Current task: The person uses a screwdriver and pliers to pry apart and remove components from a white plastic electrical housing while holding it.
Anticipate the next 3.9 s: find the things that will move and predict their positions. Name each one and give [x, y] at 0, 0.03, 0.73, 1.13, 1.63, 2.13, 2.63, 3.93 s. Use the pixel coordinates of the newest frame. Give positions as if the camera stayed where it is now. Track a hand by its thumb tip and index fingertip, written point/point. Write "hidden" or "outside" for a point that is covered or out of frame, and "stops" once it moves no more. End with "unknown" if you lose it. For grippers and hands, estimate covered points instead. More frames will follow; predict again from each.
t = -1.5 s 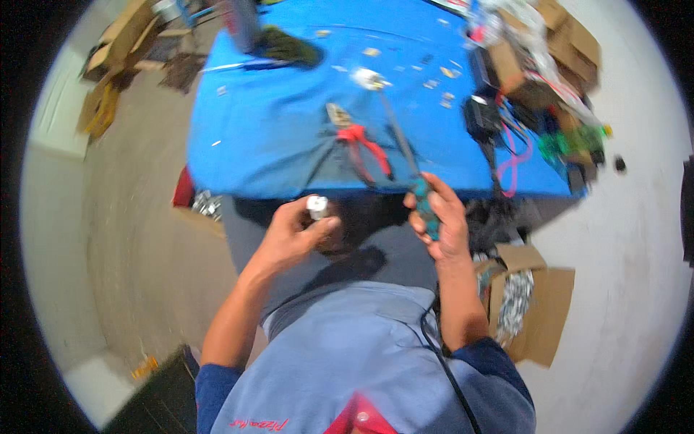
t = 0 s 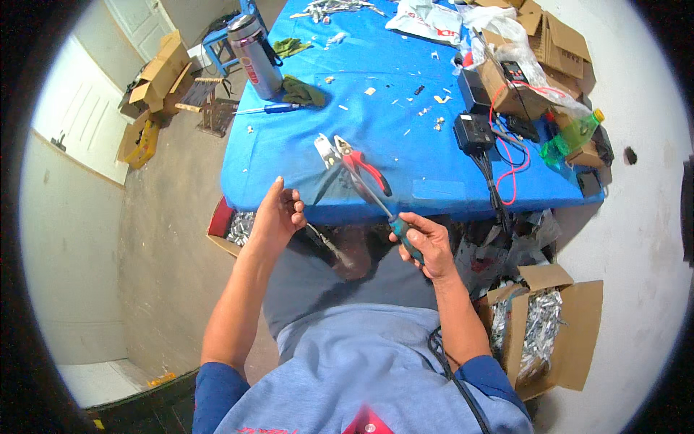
teal-handled screwdriver: [385, 210] [386, 211] [383, 226] [380, 231] [379, 235] [379, 231] [370, 238] [367, 242]
white plastic electrical housing: [326, 152] [327, 154] [322, 187] [322, 189] [323, 186] stops
left hand: [282, 177]/[297, 197] [281, 176]/[297, 196] [313, 170]/[328, 187] [311, 173]/[326, 187] [314, 170]/[327, 186] [308, 165]/[323, 190] [308, 172]/[331, 192] [340, 192]/[335, 206]
right hand: [410, 233]/[401, 215] [411, 234]/[402, 217] [409, 247]/[405, 229] [409, 249]/[401, 236] [404, 257]/[398, 241] [407, 248]/[398, 238] [395, 261]/[390, 248] [387, 260]/[379, 250]

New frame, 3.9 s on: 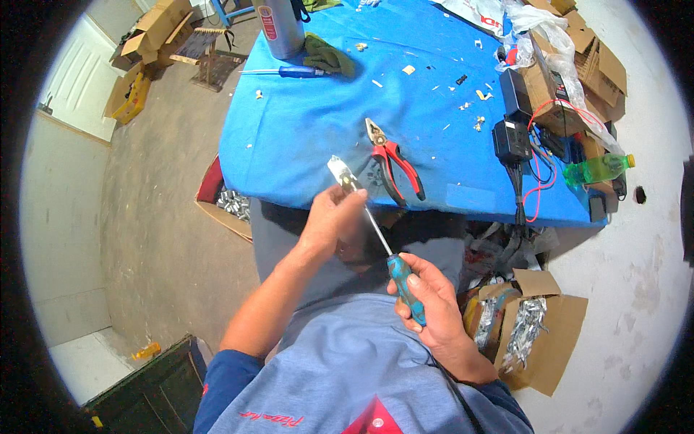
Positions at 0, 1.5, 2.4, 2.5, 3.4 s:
teal-handled screwdriver: [389, 252] [413, 245] [399, 236] [401, 235] [422, 196]
right hand: [413, 276]/[401, 260] [435, 285]/[435, 259] [417, 277]/[419, 253] [419, 279]/[420, 255] [461, 229]/[454, 209]

